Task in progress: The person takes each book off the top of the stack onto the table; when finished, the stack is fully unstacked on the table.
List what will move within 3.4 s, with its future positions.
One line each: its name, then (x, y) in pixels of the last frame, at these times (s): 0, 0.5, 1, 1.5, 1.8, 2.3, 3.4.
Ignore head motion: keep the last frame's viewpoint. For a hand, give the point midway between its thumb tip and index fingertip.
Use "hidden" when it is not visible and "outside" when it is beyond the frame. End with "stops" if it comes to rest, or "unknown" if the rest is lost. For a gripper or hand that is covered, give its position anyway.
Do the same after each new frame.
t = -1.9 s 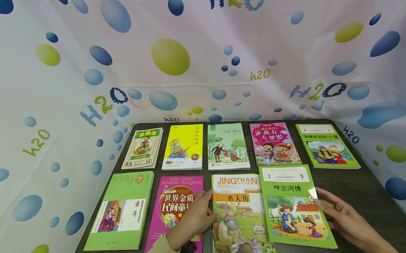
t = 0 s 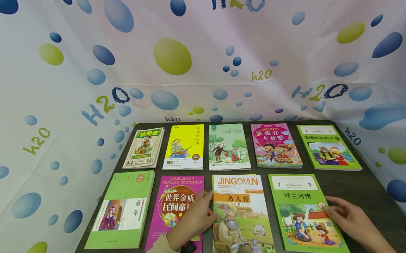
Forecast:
right hand: (323, 202) (321, 205) (321, 201) (279, 198) (268, 199) (260, 200) (259, 208)

